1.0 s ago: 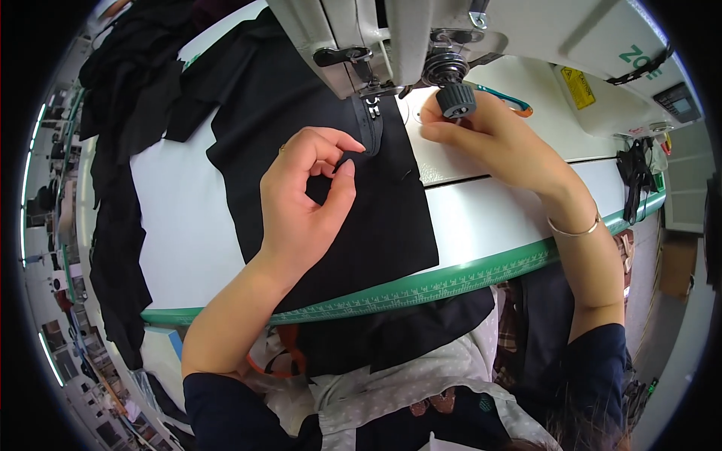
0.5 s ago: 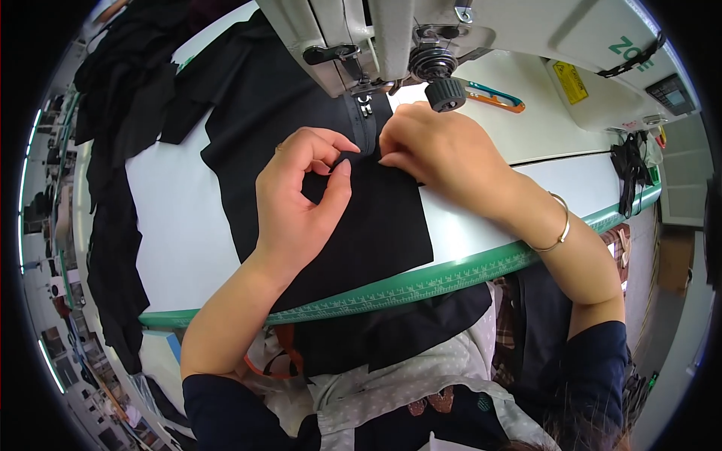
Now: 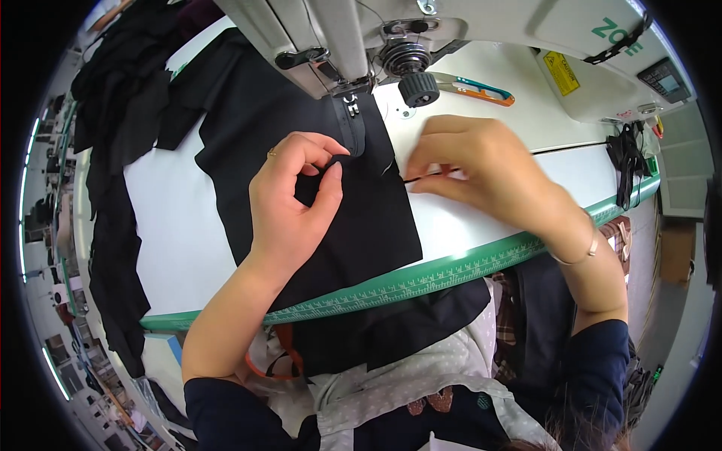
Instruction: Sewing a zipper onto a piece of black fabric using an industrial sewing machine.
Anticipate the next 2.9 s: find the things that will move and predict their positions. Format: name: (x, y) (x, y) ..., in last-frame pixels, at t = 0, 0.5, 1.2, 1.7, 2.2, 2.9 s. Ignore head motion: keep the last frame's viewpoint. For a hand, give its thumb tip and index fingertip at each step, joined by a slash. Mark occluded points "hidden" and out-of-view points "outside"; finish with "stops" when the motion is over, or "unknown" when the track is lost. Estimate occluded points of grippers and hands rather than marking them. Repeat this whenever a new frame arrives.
left hand: (333, 171)/(324, 168) (335, 168)/(329, 167) (347, 160)/(336, 154) (335, 169)/(331, 165) (340, 174)/(338, 173) (360, 192)/(364, 190)
right hand: (421, 191)/(424, 178) (498, 223)/(498, 210) (377, 164)/(379, 152) (412, 189)/(427, 169) (468, 228)/(483, 219) (420, 215)/(401, 193)

